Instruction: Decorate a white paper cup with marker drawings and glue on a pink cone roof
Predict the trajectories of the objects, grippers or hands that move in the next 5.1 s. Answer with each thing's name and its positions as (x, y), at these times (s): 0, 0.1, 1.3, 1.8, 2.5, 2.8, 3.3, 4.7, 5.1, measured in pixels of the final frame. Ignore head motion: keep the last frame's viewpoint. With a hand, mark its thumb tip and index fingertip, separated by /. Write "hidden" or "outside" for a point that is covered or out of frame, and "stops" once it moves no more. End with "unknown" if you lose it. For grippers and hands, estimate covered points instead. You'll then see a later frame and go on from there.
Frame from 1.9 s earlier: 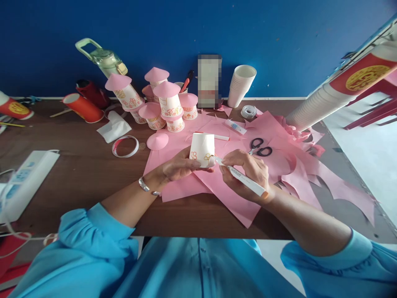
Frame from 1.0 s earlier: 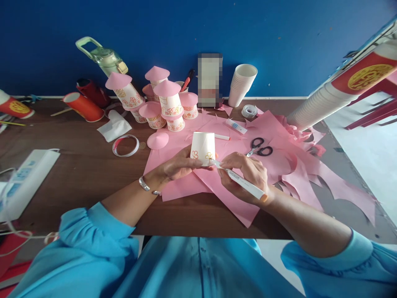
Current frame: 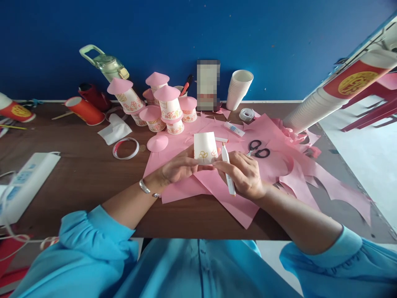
white paper cup with flower drawings: (205, 147) (205, 149) (200, 145) (202, 145) (194, 139) (198, 142) (198, 144) (202, 149) (203, 143)
white marker with orange end: (228, 170) (226, 173) (238, 172) (235, 166) (236, 170) (235, 168) (237, 174) (229, 171) (232, 170)
left hand: (202, 162)/(214, 149) (205, 167)/(215, 153) (199, 164)/(209, 152) (197, 158)/(209, 139) (188, 152)/(203, 146) (188, 155)/(203, 147) (201, 161)/(208, 148) (203, 166)/(214, 157) (193, 155)/(207, 152)
right hand: (220, 165)/(211, 165) (219, 168)/(208, 168) (223, 177)/(219, 155) (220, 162)/(215, 154) (220, 174)/(216, 152) (220, 167)/(217, 151) (221, 174)/(214, 153) (219, 164)/(213, 162) (219, 163)/(215, 160)

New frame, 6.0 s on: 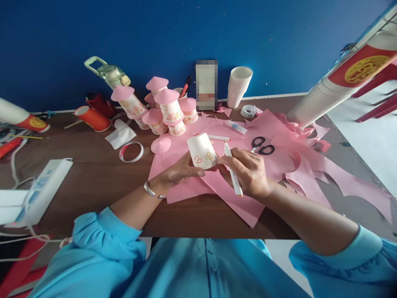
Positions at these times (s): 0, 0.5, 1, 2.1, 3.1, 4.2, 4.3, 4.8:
white paper cup with flower drawings: (202, 151) (204, 148) (200, 142) (201, 144) (205, 147) stops
white marker with orange end: (233, 170) (231, 168) (237, 158) (241, 181) (236, 181) stops
left hand: (208, 174)/(217, 158) (209, 169)/(214, 153) (199, 158)/(207, 146) (200, 159)/(210, 142) (203, 163)/(207, 151) (205, 161)/(210, 149) (206, 162)/(211, 150) (209, 163)/(213, 151)
right hand: (220, 161)/(220, 163) (219, 161)/(218, 163) (224, 156)/(218, 146) (222, 169)/(219, 169) (216, 170)/(215, 171) (220, 168)/(217, 171) stops

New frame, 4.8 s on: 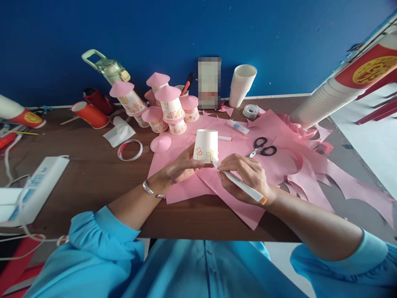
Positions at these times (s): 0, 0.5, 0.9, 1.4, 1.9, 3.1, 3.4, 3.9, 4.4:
white marker with orange end: (240, 184) (239, 183) (240, 184) (246, 181) (233, 167) (246, 178) (243, 179) stops
right hand: (223, 170)/(219, 173) (221, 168)/(218, 171) (223, 171)/(218, 174) (226, 168)/(221, 165) (219, 163)/(214, 155) (227, 169)/(226, 168) (225, 169)/(224, 172) (224, 165)/(223, 169) (225, 168)/(224, 172)

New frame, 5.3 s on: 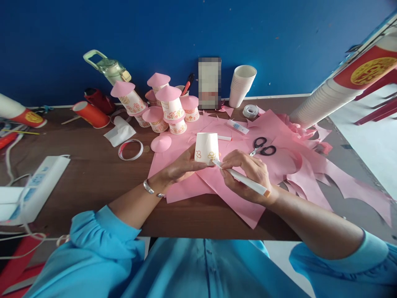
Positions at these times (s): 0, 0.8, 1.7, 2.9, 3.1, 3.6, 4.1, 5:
white marker with orange end: (242, 179) (247, 180) (235, 168) (245, 180) (243, 180) (240, 179) (241, 176) (241, 179)
left hand: (213, 166)/(217, 153) (210, 166)/(217, 154) (209, 161)/(213, 145) (207, 159)/(215, 149) (207, 160)/(217, 150) (208, 161)/(217, 154) (210, 161)/(216, 156) (211, 163)/(217, 154)
right hand: (225, 168)/(222, 171) (227, 169)/(225, 171) (223, 161)/(219, 151) (226, 171)/(218, 167) (225, 171)/(222, 170) (224, 169)/(221, 170) (226, 165)/(223, 166) (224, 168)/(221, 170)

